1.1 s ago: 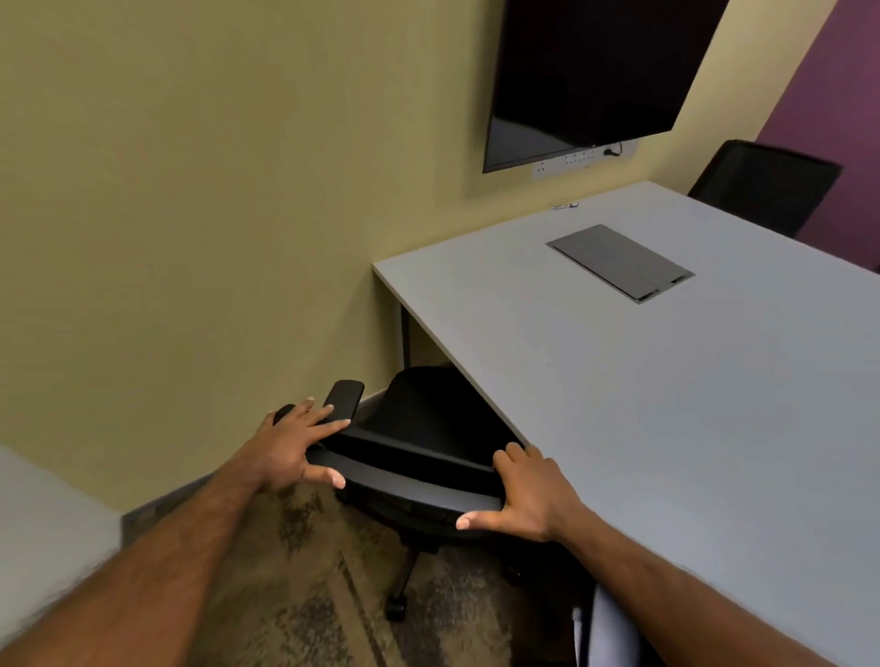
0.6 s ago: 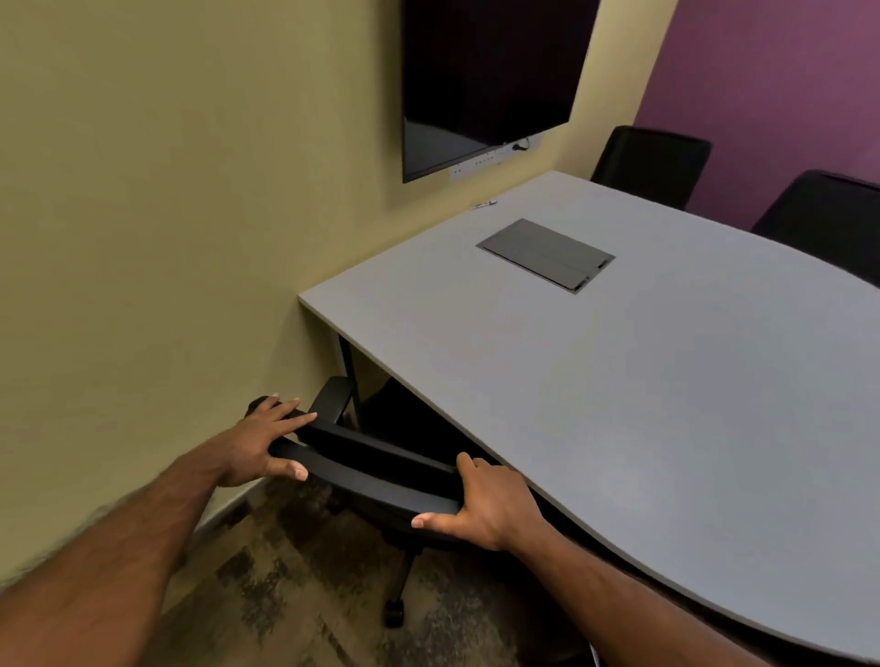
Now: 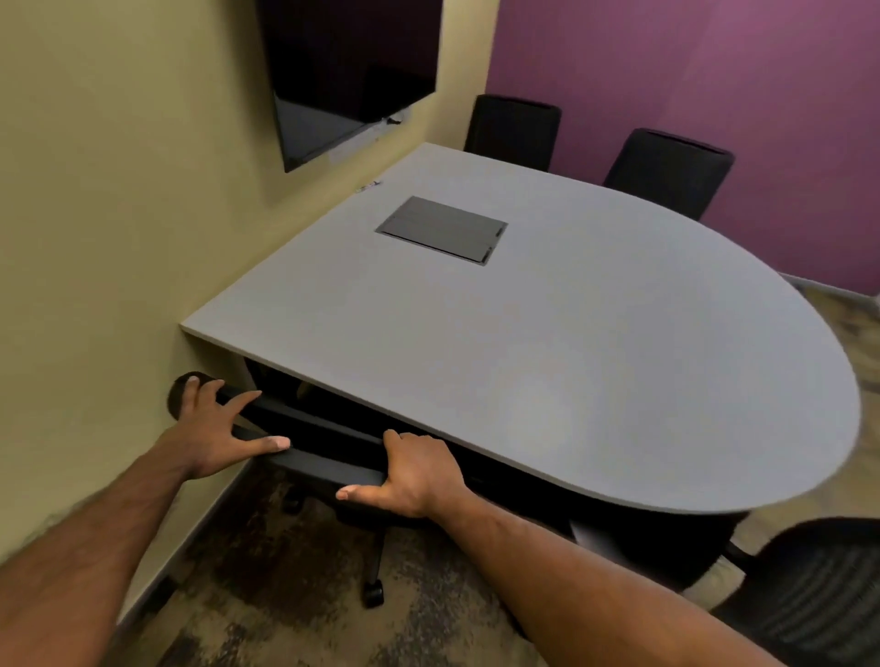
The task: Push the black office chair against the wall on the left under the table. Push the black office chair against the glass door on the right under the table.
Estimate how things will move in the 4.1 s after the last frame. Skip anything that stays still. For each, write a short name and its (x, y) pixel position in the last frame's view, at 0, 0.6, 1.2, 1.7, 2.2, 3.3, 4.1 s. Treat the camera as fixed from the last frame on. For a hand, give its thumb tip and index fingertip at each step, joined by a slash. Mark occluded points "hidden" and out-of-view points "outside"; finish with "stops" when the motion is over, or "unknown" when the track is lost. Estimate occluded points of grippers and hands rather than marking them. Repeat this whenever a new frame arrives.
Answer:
black office chair: (314, 461) (302, 421) (307, 411) (319, 417) stops
black mesh-back office chair: (770, 584) (770, 584) (770, 584) (770, 584) (770, 584) (854, 621) (802, 623)
left hand: (280, 438)/(255, 391) (274, 394)/(249, 355) (257, 393)/(268, 353) (277, 402)/(233, 382) (448, 508)/(412, 483) outside outside/(788, 628)
right hand: (339, 490)/(390, 454) (330, 438)/(380, 421) (331, 421)/(372, 405) (461, 520)/(486, 477) (742, 606)/(771, 589) outside outside

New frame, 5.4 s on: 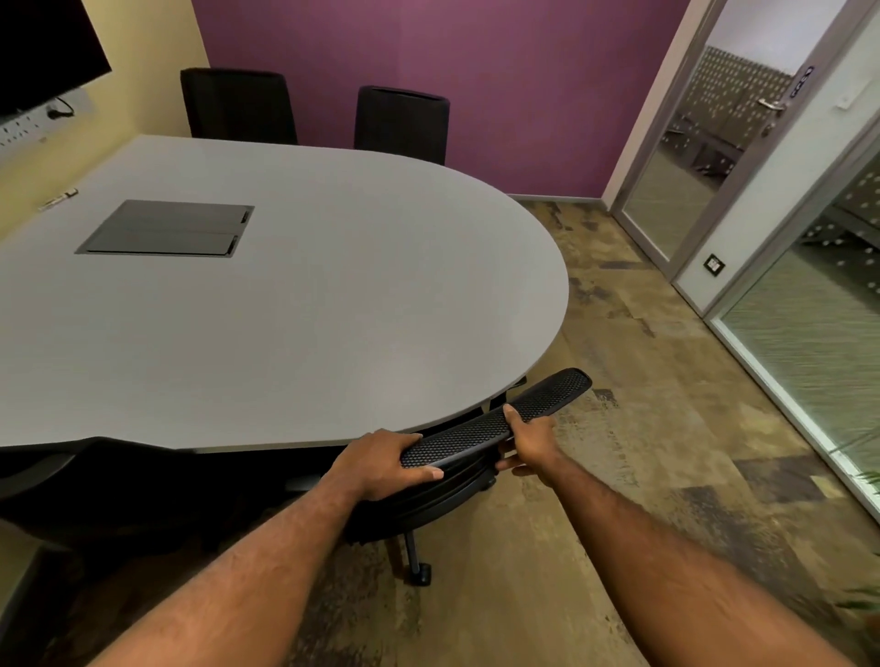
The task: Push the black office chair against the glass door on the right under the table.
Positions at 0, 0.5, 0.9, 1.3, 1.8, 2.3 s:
black mesh-back office chair: (447, 468) (459, 467) (467, 464) (469, 473) (454, 486) (433, 494)
left hand: (443, 469)/(422, 430) (468, 452)/(445, 418) (475, 448)/(451, 414) (477, 468)/(448, 426) (424, 476)/(404, 427) (213, 345)/(190, 286)
right hand: (504, 407)/(520, 424) (517, 388)/(529, 408) (522, 384)/(535, 405) (522, 394)/(538, 413) (499, 403)/(517, 379) (415, 321)/(422, 264)

